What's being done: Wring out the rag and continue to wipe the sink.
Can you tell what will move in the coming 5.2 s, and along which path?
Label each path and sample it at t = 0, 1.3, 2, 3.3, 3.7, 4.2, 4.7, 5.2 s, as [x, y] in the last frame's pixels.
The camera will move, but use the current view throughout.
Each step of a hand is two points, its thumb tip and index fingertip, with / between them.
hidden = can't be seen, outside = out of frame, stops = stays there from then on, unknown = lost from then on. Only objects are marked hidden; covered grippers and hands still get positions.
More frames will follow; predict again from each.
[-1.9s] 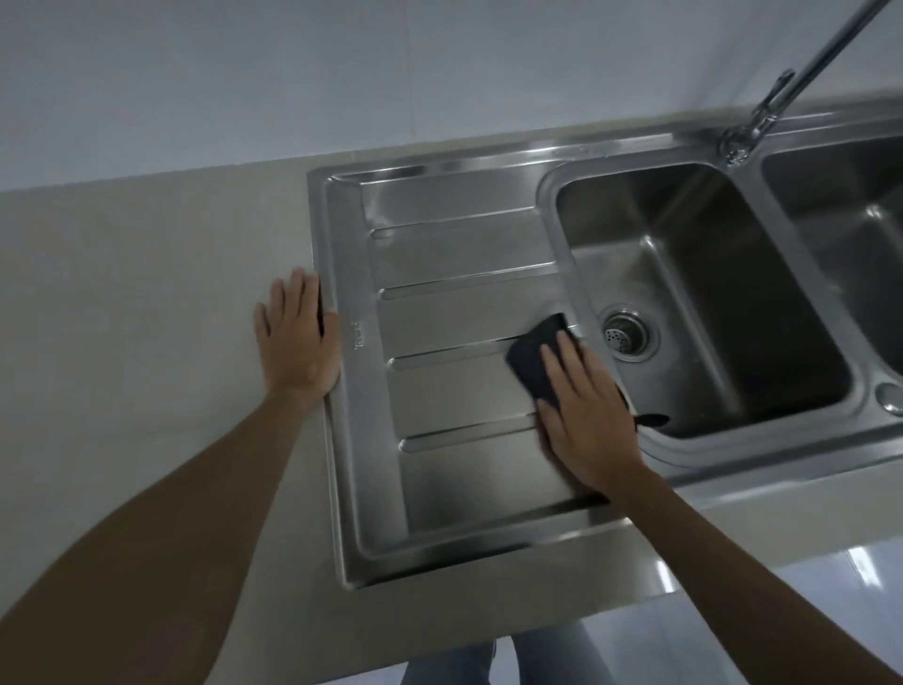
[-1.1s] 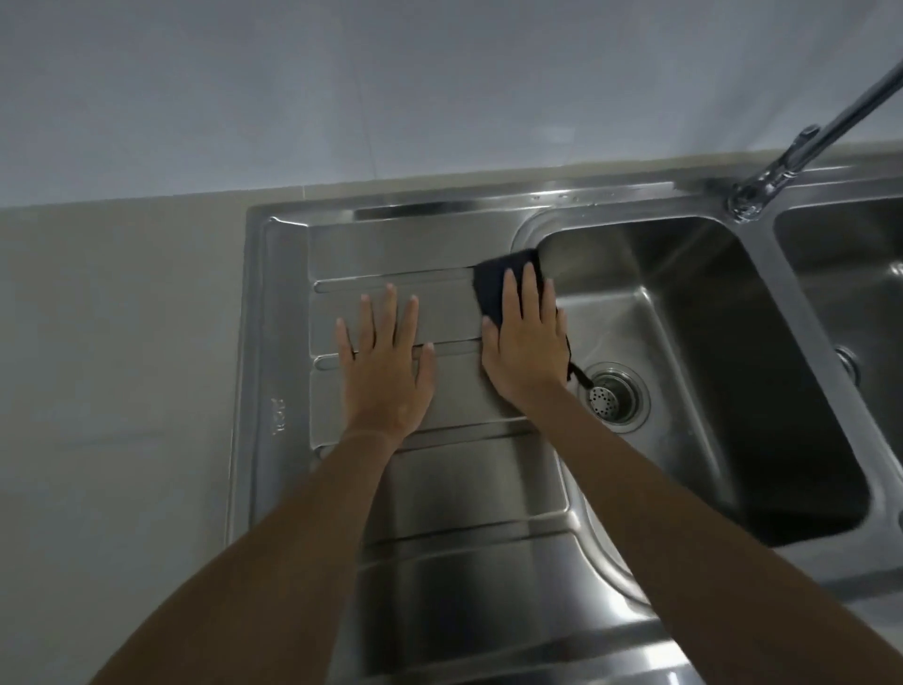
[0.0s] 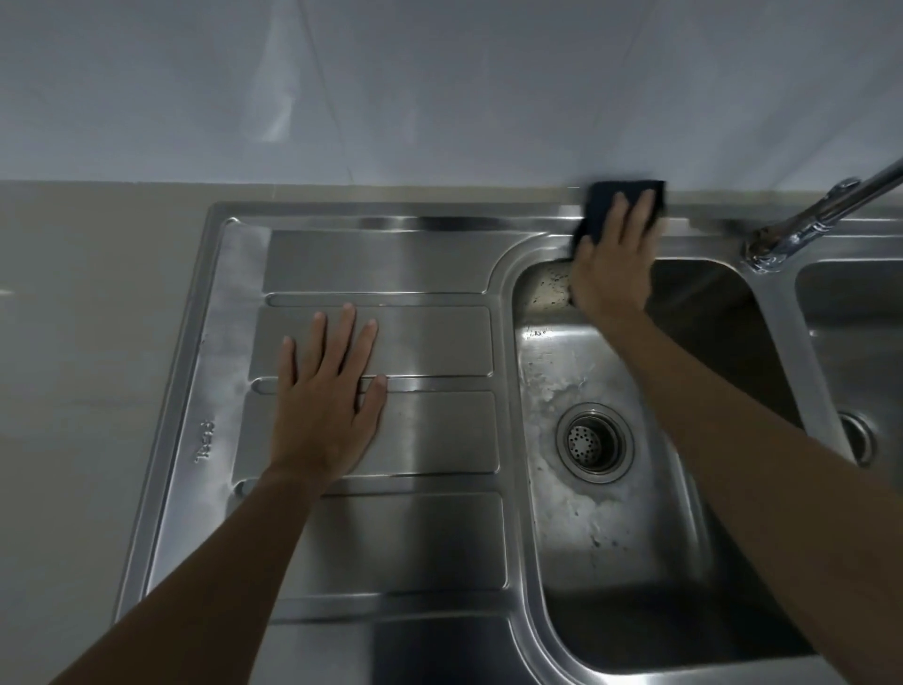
yellow and dark grey rag: [618, 219] [252, 432] [242, 343] [255, 432] [452, 442] [420, 428] [164, 609] [458, 575]
left hand: [378, 375]/[366, 323] [152, 397]/[163, 340] [152, 397]/[158, 338] [153, 396]/[163, 339] [151, 397]/[163, 340] [114, 468]/[135, 408] [89, 553]/[98, 478] [90, 557]/[105, 482]
right hand: [587, 233]/[626, 198] [229, 482]/[257, 415] [220, 382]/[244, 324] [225, 482]/[256, 413] [411, 464]/[464, 416] [392, 463]/[431, 402] outside/[154, 591] [434, 627]/[462, 544]

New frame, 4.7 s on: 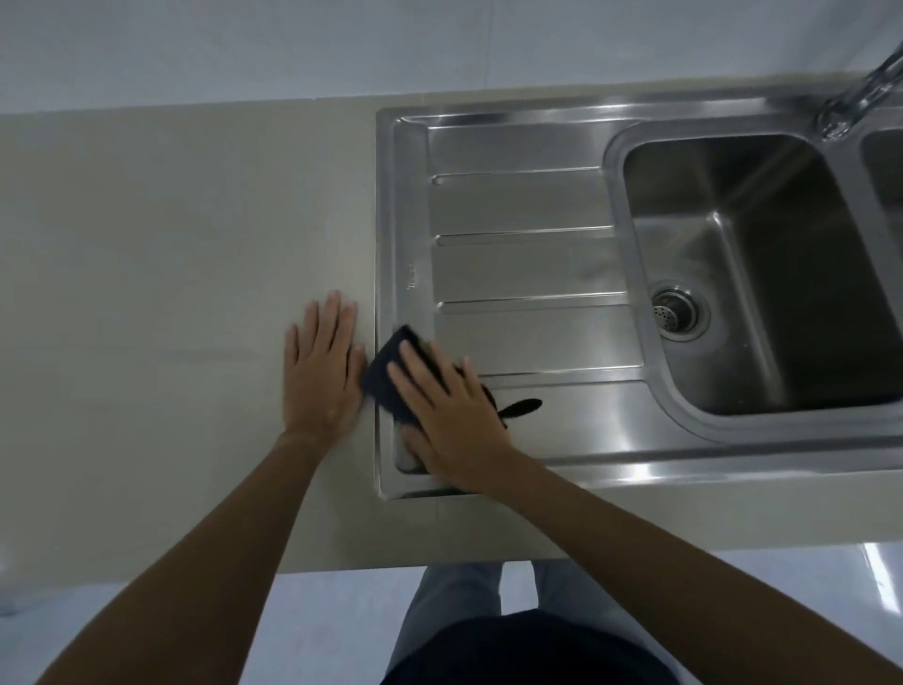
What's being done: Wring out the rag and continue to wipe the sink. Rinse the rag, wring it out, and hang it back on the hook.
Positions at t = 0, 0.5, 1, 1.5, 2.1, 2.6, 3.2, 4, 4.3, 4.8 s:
yellow and dark grey rag: [409, 379] [609, 356] [622, 282] [689, 320] outside outside outside outside outside outside
chrome faucet lever: [880, 78] [880, 78] [880, 78] [880, 78] [880, 78] [880, 78] [880, 78] outside [879, 51] [814, 73]
left hand: [354, 343]/[344, 303] [354, 348]/[347, 306] [354, 346]/[347, 304] [416, 310]/[402, 283] [875, 379]/[855, 334] outside outside outside [881, 90]/[875, 24] [822, 92]/[776, 74]
right hand: [406, 427]/[399, 369] [596, 387]/[606, 342] [596, 303]/[628, 261] [697, 328]/[710, 314] outside outside outside outside outside outside

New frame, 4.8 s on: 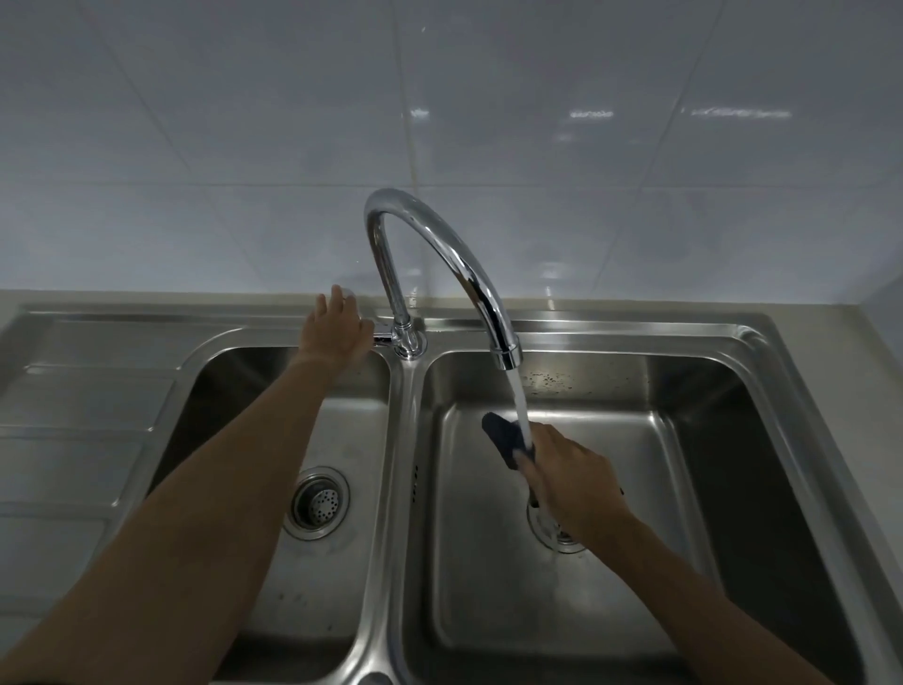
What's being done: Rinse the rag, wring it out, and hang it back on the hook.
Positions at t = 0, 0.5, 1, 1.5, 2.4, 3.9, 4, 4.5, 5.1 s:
yellow and dark grey rag: [508, 443] [515, 450] [525, 472] [535, 492] [535, 467] [505, 472] [506, 464] [527, 473] [539, 482]
chrome faucet lever: [348, 305] [355, 312] [355, 312] [355, 312] [355, 312] [355, 312] [355, 312] [355, 312] [363, 317]
left hand: [364, 319]/[345, 298] [496, 428]/[497, 417] [528, 440]/[527, 434] [501, 460]/[500, 433] [531, 466]/[538, 442] [475, 450]/[478, 439] [448, 416]/[448, 406] [364, 285]/[374, 299] [364, 312]/[371, 309]
right hand: [513, 441]/[520, 425] [516, 447]/[516, 445] [540, 495]/[520, 487] [547, 490]/[539, 473] [539, 508]/[562, 448] [509, 458]/[509, 455] [506, 445]/[506, 443] [525, 457]/[527, 457] [537, 469]/[539, 466]

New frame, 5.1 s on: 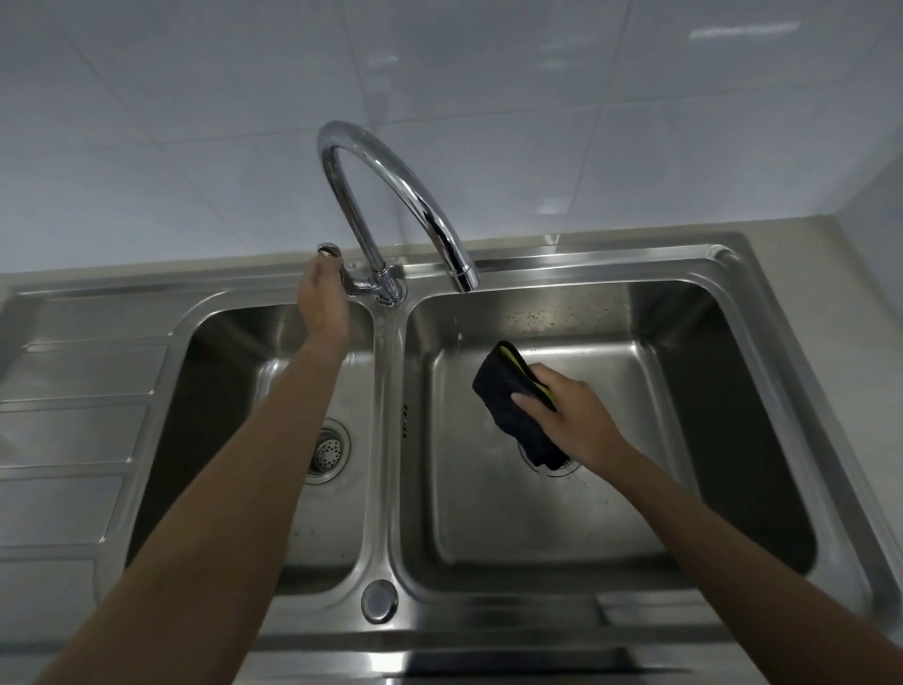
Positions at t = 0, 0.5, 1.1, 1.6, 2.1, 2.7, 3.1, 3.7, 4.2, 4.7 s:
yellow and dark grey rag: [516, 404] [515, 418] [523, 433] [522, 413] [536, 424] [534, 409] [538, 419] [535, 427] [528, 414] [517, 395]
left hand: [338, 260]/[345, 256] [475, 341]/[517, 401] [501, 426]/[526, 404] [510, 423]/[510, 367] [512, 417]/[507, 406] [504, 418]/[502, 378] [481, 432]/[489, 415] [512, 451]/[512, 459] [506, 418]/[500, 412] [505, 384]/[514, 392]
right hand: [514, 392]/[516, 390] [527, 409]/[510, 393] [531, 476]/[514, 393] [533, 455]/[547, 454] [537, 433]/[548, 425] [534, 437]/[552, 442] [522, 460]/[558, 458] [565, 460]/[565, 434] [523, 440]/[533, 408] [572, 389]/[569, 388]

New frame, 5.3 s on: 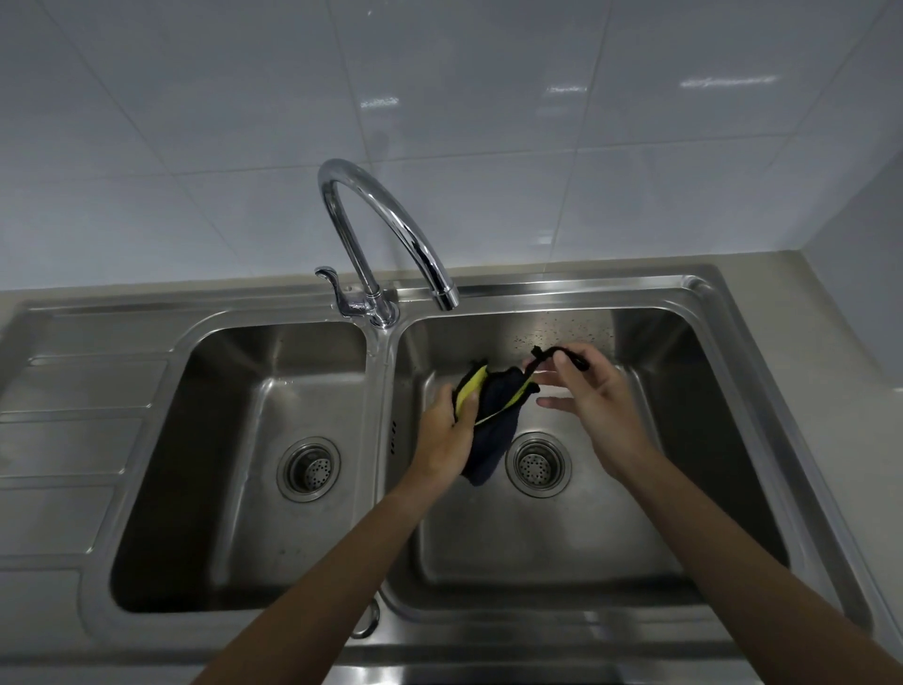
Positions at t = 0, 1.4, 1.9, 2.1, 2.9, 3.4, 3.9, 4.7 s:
yellow and dark grey rag: [491, 415] [540, 395] [550, 370] [552, 362] [617, 200] [612, 152] [603, 178] [544, 169]
left hand: [475, 388]/[476, 384] [502, 288]/[513, 316] [561, 295]/[551, 274] [567, 278]/[574, 244] outside outside outside/[553, 59] [439, 152]/[442, 156]
right hand: [555, 355]/[543, 353] [580, 467]/[590, 452] [554, 435]/[569, 364] [554, 356]/[545, 347] [626, 117]/[603, 127] [638, 36]/[620, 49] [617, 109]/[599, 128] [605, 151]/[646, 156]

